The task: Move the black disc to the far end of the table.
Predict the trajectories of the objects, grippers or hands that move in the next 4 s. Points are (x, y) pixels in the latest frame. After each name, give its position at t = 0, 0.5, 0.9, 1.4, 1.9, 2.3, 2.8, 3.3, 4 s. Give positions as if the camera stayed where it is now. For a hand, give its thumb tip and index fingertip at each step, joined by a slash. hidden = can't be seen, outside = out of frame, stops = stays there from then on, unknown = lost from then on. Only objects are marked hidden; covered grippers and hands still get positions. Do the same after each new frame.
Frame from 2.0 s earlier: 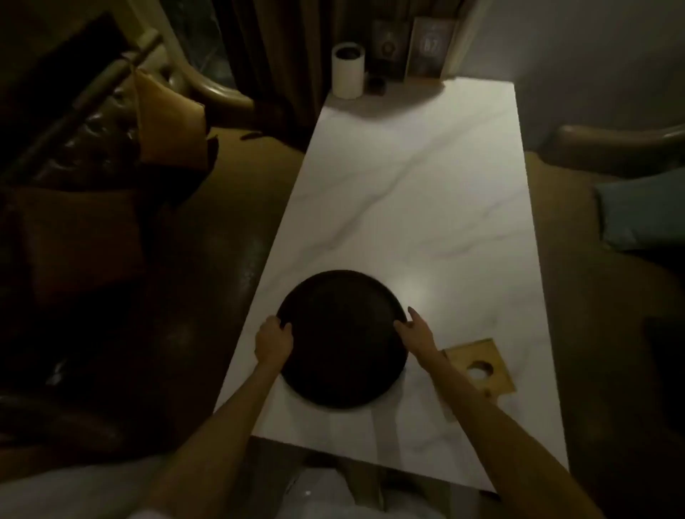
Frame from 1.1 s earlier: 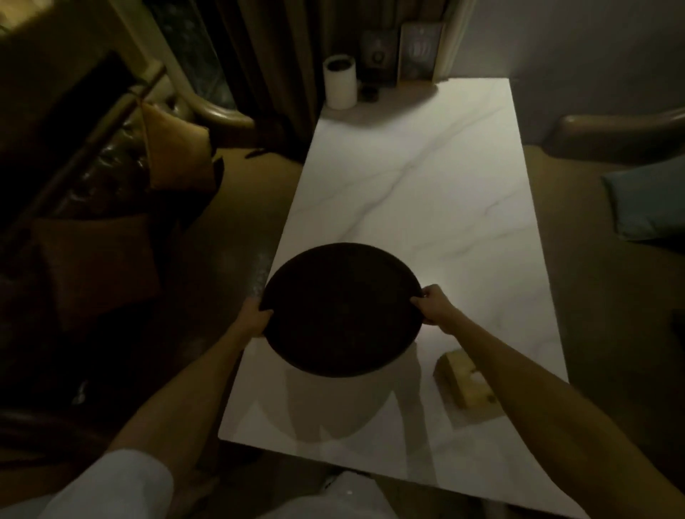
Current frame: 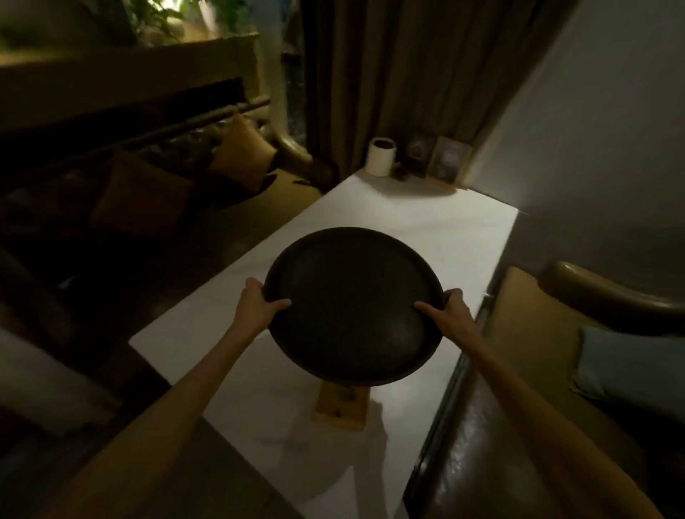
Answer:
round black tray: (354, 306) (286, 281) (313, 257) (384, 208) (424, 203) (448, 196) (437, 200) stops
left hand: (290, 301)/(267, 293) (232, 308)/(190, 320) (266, 275)/(231, 277) (367, 204)/(339, 231) (396, 208)/(376, 212) (424, 198)/(406, 198) (415, 205)/(400, 208) (414, 208)/(400, 206) (430, 216)/(413, 209)
right hand: (416, 304)/(441, 301) (332, 249)/(344, 241) (356, 232)/(368, 224) (409, 190)/(416, 185) (455, 189)/(464, 188) (472, 190)/(482, 190) (459, 194)/(467, 194) (456, 200)/(463, 195) (451, 217)/(456, 206)

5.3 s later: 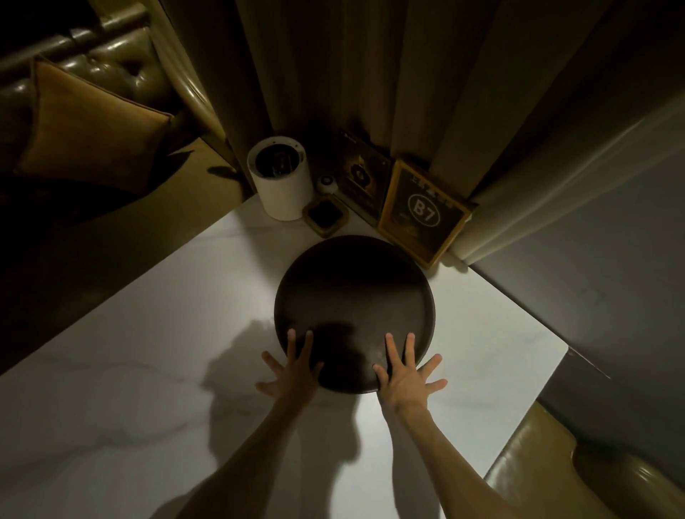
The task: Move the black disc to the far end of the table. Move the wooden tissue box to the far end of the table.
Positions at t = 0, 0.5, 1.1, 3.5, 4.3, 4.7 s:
left hand: (321, 364)/(313, 336) (320, 363)/(306, 334) (215, 370)/(206, 384) unknown
right hand: (379, 366)/(393, 335) (398, 376)/(393, 335) (330, 316)/(345, 332) outside outside outside

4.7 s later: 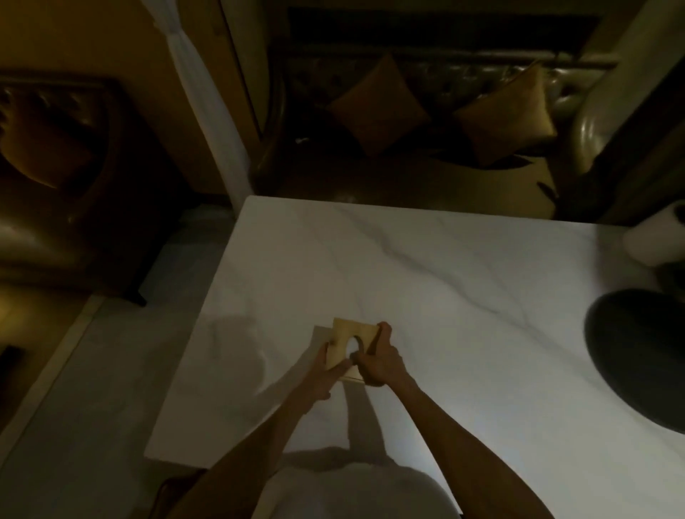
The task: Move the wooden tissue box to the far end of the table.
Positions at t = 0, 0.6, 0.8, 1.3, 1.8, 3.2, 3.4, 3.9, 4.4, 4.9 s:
wooden tissue box: (354, 349) (433, 367) (449, 381) (527, 399) (673, 452) outside outside outside outside outside
left hand: (358, 358)/(332, 342) (425, 367)/(411, 343) (448, 381)/(434, 360) (517, 398)/(495, 374) (658, 446)/(610, 413) outside outside outside outside outside
right hand: (353, 358)/(377, 330) (435, 360)/(463, 359) (453, 370)/(471, 364) (527, 391)/(542, 390) (657, 437)/(662, 426) outside outside outside outside outside

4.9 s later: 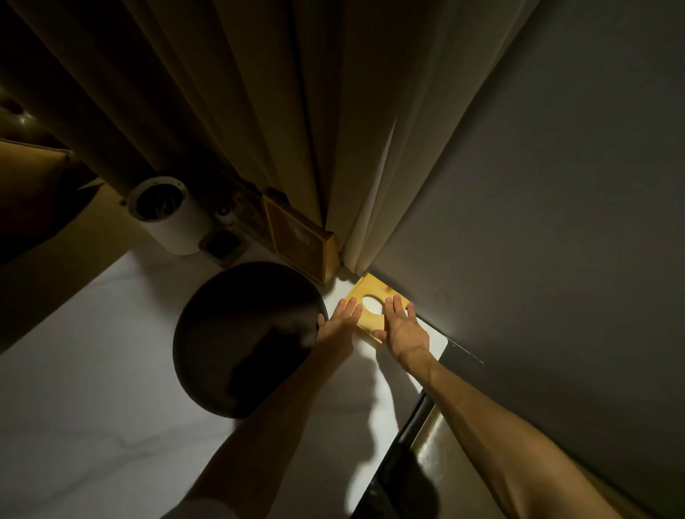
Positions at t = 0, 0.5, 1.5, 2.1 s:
left hand: (348, 338)/(359, 311) (352, 328)/(360, 308) (353, 353)/(362, 318) (322, 335)/(324, 327)
right hand: (376, 331)/(389, 299) (372, 329)/(384, 300) (381, 350)/(383, 317) (375, 311)/(382, 321)

